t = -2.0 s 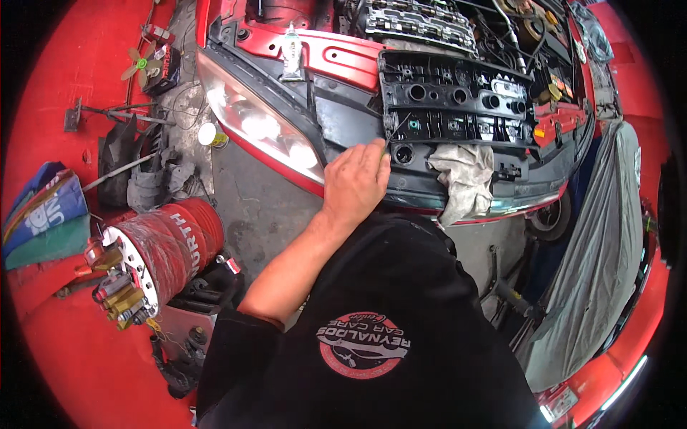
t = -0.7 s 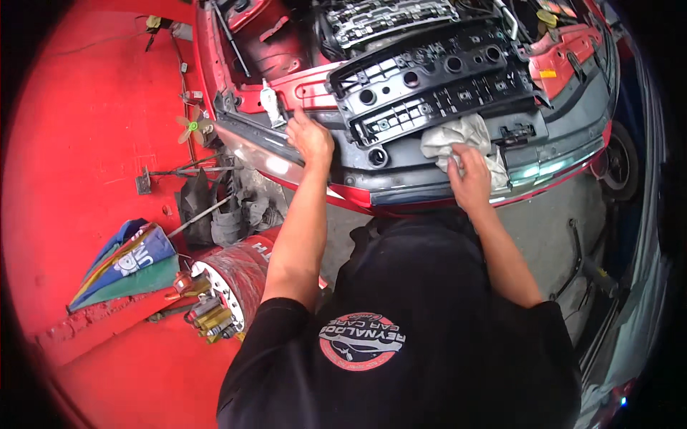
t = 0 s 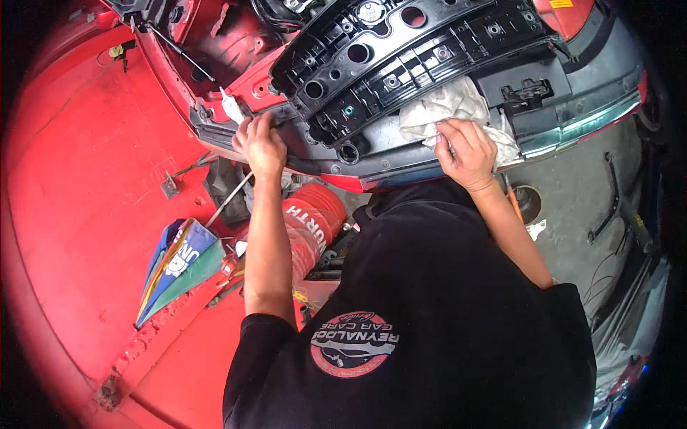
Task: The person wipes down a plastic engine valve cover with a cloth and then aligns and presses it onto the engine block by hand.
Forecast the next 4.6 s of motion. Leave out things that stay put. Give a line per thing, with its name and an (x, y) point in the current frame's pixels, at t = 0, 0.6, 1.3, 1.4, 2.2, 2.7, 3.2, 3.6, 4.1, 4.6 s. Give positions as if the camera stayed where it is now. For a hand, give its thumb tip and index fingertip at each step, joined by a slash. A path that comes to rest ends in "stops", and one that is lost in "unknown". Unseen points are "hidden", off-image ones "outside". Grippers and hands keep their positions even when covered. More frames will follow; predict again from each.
black plastic valve cover: (397, 54) (397, 54) (397, 54) (397, 54) (397, 54) (397, 54) (407, 37) (409, 34) outside (311, 17)
whitish cloth rag: (453, 114) (451, 114) (443, 117) (443, 117) (449, 135) (473, 143) (449, 119) (449, 171) stops
yellow-handled screwdriver: (275, 124) (261, 128) stops
left hand: (269, 128)/(267, 114) (308, 134)/(315, 138) (273, 93)/(276, 92) (275, 78)/(281, 80) (405, 156)/(405, 140) (446, 183)/(458, 172) (351, 20)/(334, 0) (338, 17)/(346, 8) (299, 85)/(259, 37) (180, 108)/(269, 48)
right hand: (443, 137)/(442, 125) (446, 138)/(442, 127) (448, 131)/(446, 120) (449, 129)/(446, 119) (493, 130)/(487, 114) (514, 106)/(523, 96) (441, 151)/(451, 116) (419, 82)/(412, 82) (456, 44)/(430, 20) (421, 20)/(387, 15)

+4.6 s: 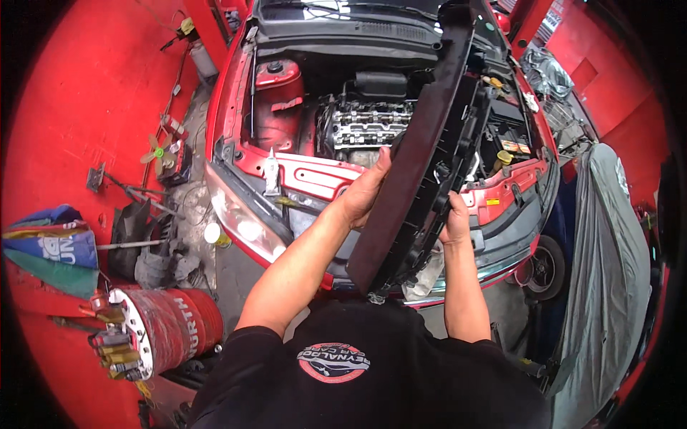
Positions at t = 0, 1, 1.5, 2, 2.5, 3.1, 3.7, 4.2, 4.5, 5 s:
black plastic valve cover: (427, 166) (428, 121) (406, 99) (342, 79) (358, 123) (449, 197) (494, 226) (503, 140) (486, 127) (434, 106)
left hand: (383, 146)/(422, 165) (426, 170)/(397, 120) (374, 177)/(378, 127) (323, 177)/(283, 130) (302, 110)/(324, 90) (409, 197)/(436, 177) (485, 220)/(476, 208) (518, 167)/(551, 154) (495, 118)/(502, 95) (430, 102)/(441, 74)
right hand: (446, 191)/(433, 183) (410, 168)/(402, 155) (392, 248)/(399, 233) (389, 247)/(398, 231) (361, 302)/(365, 292) (478, 194)/(453, 162) (536, 220)/(525, 175) (532, 189)/(517, 163) (510, 166)/(498, 155) (443, 129)/(437, 124)

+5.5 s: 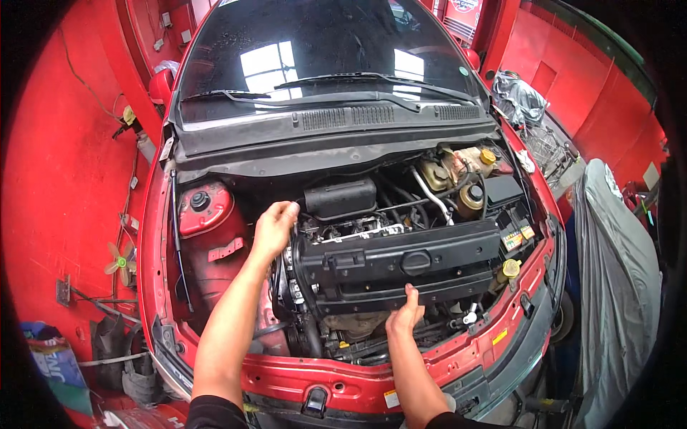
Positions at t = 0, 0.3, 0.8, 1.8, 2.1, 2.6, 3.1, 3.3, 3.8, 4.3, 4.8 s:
black plastic valve cover: (399, 268) (400, 271) (391, 274) (395, 274) (395, 274) (384, 286) (384, 287) (383, 286) (376, 285) (373, 284) (370, 271)
left hand: (295, 207)/(291, 203) (303, 219)/(278, 201) (304, 226)/(293, 220) (280, 221)/(270, 213) (281, 219)/(264, 209) (302, 236)/(305, 232) (322, 249)/(325, 234) (313, 234)/(314, 230) (319, 238)/(312, 225) (310, 223)/(316, 217) (311, 220)/(316, 215)
right hand: (409, 287)/(415, 281) (417, 288)/(411, 283) (412, 288)/(412, 283) (422, 286)/(416, 282) (422, 285)/(417, 283) (404, 289)/(406, 291) (402, 289)/(402, 296) (402, 289)/(402, 295) (391, 286)/(391, 297) (389, 283)/(390, 295) (389, 269)/(389, 278)

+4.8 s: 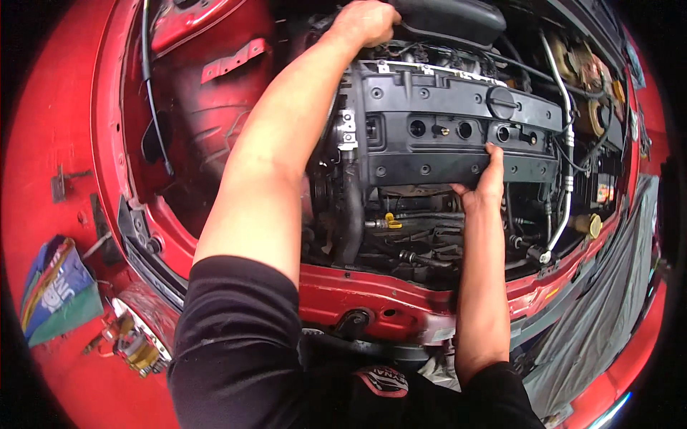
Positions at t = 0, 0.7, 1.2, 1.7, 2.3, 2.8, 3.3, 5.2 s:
black plastic valve cover: (456, 129) (443, 110) (438, 109) (441, 106) (444, 108) (449, 108) (453, 107) (448, 101)
left hand: (386, 27)/(393, 23) (390, 25)/(400, 22) (373, 49)/(373, 29) (342, 61)/(342, 35) (382, 35)/(366, 30) (376, 33)/(362, 20) (396, 40)/(382, 16) (457, 86)/(465, 53)
right hand: (490, 141)/(476, 149) (472, 122)/(463, 133) (464, 116)/(454, 136) (464, 113)/(453, 134) (449, 115)/(440, 137) (443, 112)/(443, 146) (434, 106)/(433, 146) (430, 103)/(437, 147)

